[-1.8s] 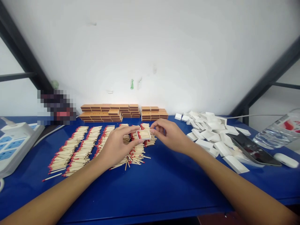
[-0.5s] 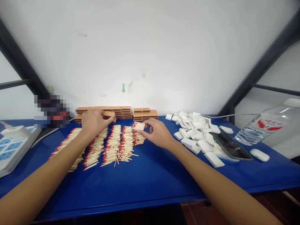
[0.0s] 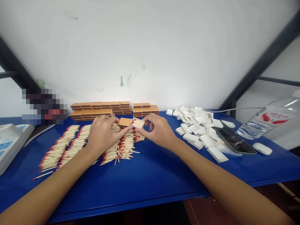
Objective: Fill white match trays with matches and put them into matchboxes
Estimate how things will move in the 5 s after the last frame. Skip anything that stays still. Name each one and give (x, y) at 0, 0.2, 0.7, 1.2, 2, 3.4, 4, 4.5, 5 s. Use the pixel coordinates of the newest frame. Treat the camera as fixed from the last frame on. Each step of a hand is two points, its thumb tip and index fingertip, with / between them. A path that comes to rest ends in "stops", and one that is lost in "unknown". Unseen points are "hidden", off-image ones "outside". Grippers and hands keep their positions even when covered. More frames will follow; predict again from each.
orange matchbox sleeve: (125, 122) (125, 123) (123, 125) (125, 126) (131, 125) (154, 105) stops
left hand: (131, 127)/(119, 123) (130, 129)/(120, 125) (128, 129)/(114, 127) (129, 132)/(124, 124) (131, 132)/(129, 121) (124, 129)/(124, 126) (124, 128)/(123, 129) stops
right hand: (137, 130)/(144, 126) (135, 131)/(143, 126) (136, 134)/(140, 128) (137, 135)/(137, 127) (133, 133)/(130, 117) (157, 105)/(159, 103) (128, 110)/(127, 101) (129, 108)/(124, 102) (126, 109)/(124, 104)

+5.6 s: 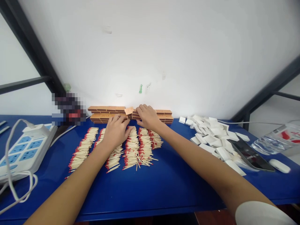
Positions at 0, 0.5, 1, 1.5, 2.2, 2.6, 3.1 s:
left hand: (133, 126)/(132, 122) (131, 120)/(132, 115) (131, 113)/(132, 112) (129, 109)/(133, 107) (97, 101)/(90, 102) (109, 106)/(92, 106) (98, 104)/(97, 102)
right hand: (139, 119)/(137, 113) (141, 118)/(140, 114) (139, 121)/(137, 115) (138, 121)/(135, 115) (133, 122)/(134, 116) stops

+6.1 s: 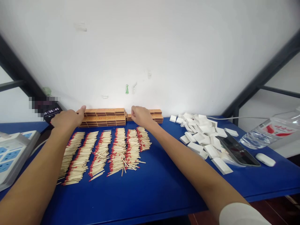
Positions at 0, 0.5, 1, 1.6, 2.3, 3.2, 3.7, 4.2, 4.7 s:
right hand: (134, 115)/(132, 114) (133, 120)/(133, 116) (132, 121)/(133, 115) (131, 121)/(133, 116) (132, 117)/(134, 113) (127, 115)/(130, 115) (126, 110)/(126, 113) (128, 111)/(130, 114) (128, 112)/(131, 115)

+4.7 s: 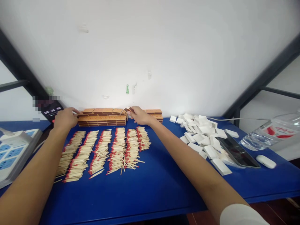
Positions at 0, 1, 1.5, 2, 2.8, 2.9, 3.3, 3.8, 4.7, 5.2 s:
orange matchbox sleeve: (129, 111) (128, 111) (128, 111) (128, 112) (125, 112) (125, 112) (121, 116) (121, 115) (104, 115) (105, 117)
left hand: (77, 116)/(78, 114) (80, 114)/(83, 109) (81, 109)/(82, 106) (81, 110)/(78, 105) (86, 112)/(79, 106) (86, 113)/(79, 107) (87, 113)/(79, 108) (88, 113)/(80, 108) (89, 111)/(76, 103) (96, 110)/(92, 104)
right hand: (128, 112)/(131, 115) (128, 112)/(130, 116) (127, 112)/(130, 116) (126, 113)/(129, 116) (124, 115)/(128, 118) (124, 115)/(128, 118) (120, 118)/(124, 121) (120, 119)/(121, 122) (110, 117)/(107, 115) (108, 114)/(113, 112)

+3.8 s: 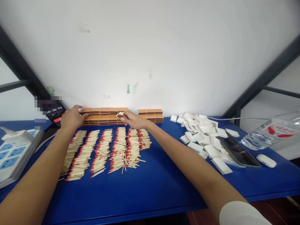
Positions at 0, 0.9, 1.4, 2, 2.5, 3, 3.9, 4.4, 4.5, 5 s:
orange matchbox sleeve: (121, 115) (105, 115) (106, 117) (105, 115) (106, 114) (106, 114) (103, 114) stops
left hand: (88, 113)/(81, 108) (90, 111)/(77, 103) (96, 110)/(92, 104) (101, 118)/(99, 114) (105, 117)/(100, 118) (105, 117)/(101, 119) (103, 117)/(96, 120) (108, 116)/(110, 117) (116, 122)/(117, 120) (122, 129)/(121, 128)
right hand: (120, 119)/(122, 122) (110, 117)/(107, 115) (109, 114)/(114, 112) (105, 118)/(106, 114) (108, 115)/(108, 113) (111, 120)/(113, 122) (114, 116)/(116, 118) (175, 118)/(175, 121) (181, 121)/(183, 124) (187, 141)/(193, 139)

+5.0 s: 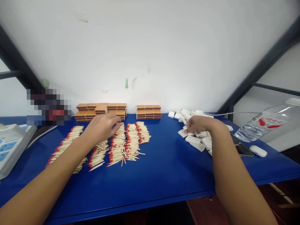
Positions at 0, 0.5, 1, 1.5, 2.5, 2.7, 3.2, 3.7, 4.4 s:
white match tray: (188, 131) (189, 131) (163, 112) (138, 130) (134, 128) (133, 128) (135, 130) (139, 132) (139, 134)
red-tipped matchstick: hidden hidden hidden hidden (148, 135) (147, 134) (145, 125) (140, 132) (139, 134)
left hand: (121, 123)/(119, 123) (123, 124)/(119, 126) (131, 129)/(129, 122) (139, 135)/(135, 130) (131, 132)/(129, 124) (131, 132)/(128, 125) (134, 134)/(131, 127) (137, 137)/(134, 128) (137, 138)/(134, 129)
right hand: (185, 135)/(191, 133) (181, 135)/(188, 131) (160, 113)/(163, 109) (141, 131)/(144, 129) (150, 138)/(151, 136) (150, 137)/(151, 136) (147, 130)/(148, 130) (144, 132)/(144, 132) (144, 134)/(142, 137)

